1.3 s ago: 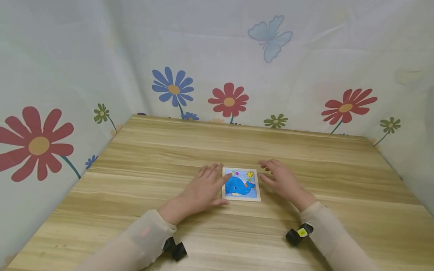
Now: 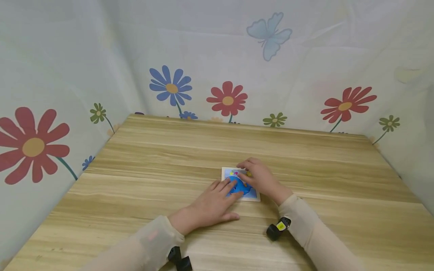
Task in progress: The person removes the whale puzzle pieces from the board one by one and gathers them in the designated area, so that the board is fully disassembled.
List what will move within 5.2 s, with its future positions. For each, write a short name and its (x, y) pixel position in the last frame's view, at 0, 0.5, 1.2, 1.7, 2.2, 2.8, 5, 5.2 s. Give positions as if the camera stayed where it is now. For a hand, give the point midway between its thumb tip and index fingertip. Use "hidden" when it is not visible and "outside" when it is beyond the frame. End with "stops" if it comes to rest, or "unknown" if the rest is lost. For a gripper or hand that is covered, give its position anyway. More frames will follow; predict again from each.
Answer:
light blue corner puzzle piece: (228, 173) (228, 173) (228, 173) (228, 172) (229, 172) (231, 169) (263, 173) (263, 173)
right hand: (232, 170) (226, 171) (228, 172) (228, 171) (228, 168) (229, 165) (261, 166) (261, 166)

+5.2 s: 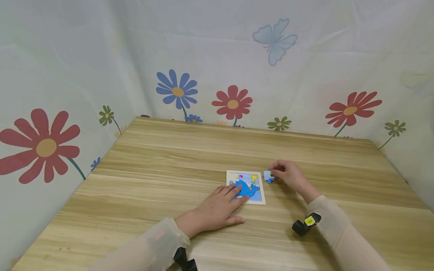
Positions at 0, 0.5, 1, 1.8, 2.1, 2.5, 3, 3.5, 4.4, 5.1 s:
right hand: (266, 169) (265, 171) (265, 167) (253, 163) (246, 164) (240, 168) (235, 172) (233, 175) stops

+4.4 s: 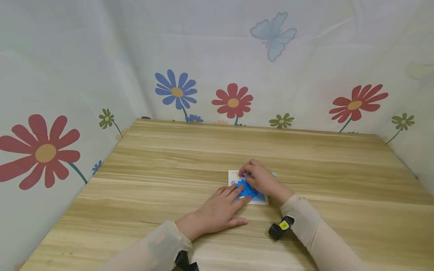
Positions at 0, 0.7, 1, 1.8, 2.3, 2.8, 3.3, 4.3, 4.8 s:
puzzle piece with pink dot: (244, 175) (244, 175) (245, 175) (245, 176) (245, 176) (248, 174) (258, 169) (277, 171) (280, 173)
right hand: (238, 175) (238, 176) (238, 175) (237, 172) (239, 171) (241, 168) (251, 161) (268, 164) (272, 166)

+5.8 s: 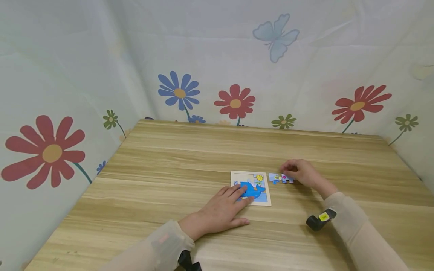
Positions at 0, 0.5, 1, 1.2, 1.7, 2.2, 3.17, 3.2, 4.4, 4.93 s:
yellow sun puzzle piece: (260, 178) (260, 178) (260, 178) (260, 178) (260, 178) (261, 178) (262, 180) (262, 180) (263, 178) (268, 175)
right hand: (276, 171) (275, 172) (270, 171) (266, 170) (259, 173) (253, 179) (255, 179) (255, 179) (257, 172) (262, 169)

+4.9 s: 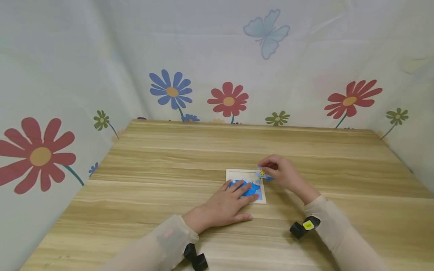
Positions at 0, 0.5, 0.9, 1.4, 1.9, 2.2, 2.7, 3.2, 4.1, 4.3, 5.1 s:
yellow sun puzzle piece: (262, 172) (268, 168) (277, 166) (287, 172) (292, 177) (294, 179) stops
right hand: (256, 166) (263, 162) (271, 161) (279, 167) (283, 171) (285, 173) (284, 172) (283, 170) (268, 173) (265, 175) (249, 180)

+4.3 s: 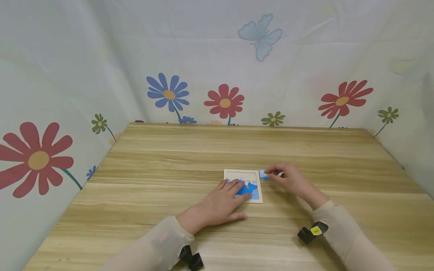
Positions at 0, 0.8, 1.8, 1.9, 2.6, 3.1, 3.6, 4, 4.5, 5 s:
whale tail puzzle piece: (252, 186) (252, 186) (252, 186) (252, 186) (251, 185) (251, 185) (251, 184) (252, 184) (255, 184) (264, 177)
right hand: (261, 174) (246, 180) (248, 181) (248, 182) (247, 181) (247, 180) (245, 179) (247, 179) (248, 178) (257, 172)

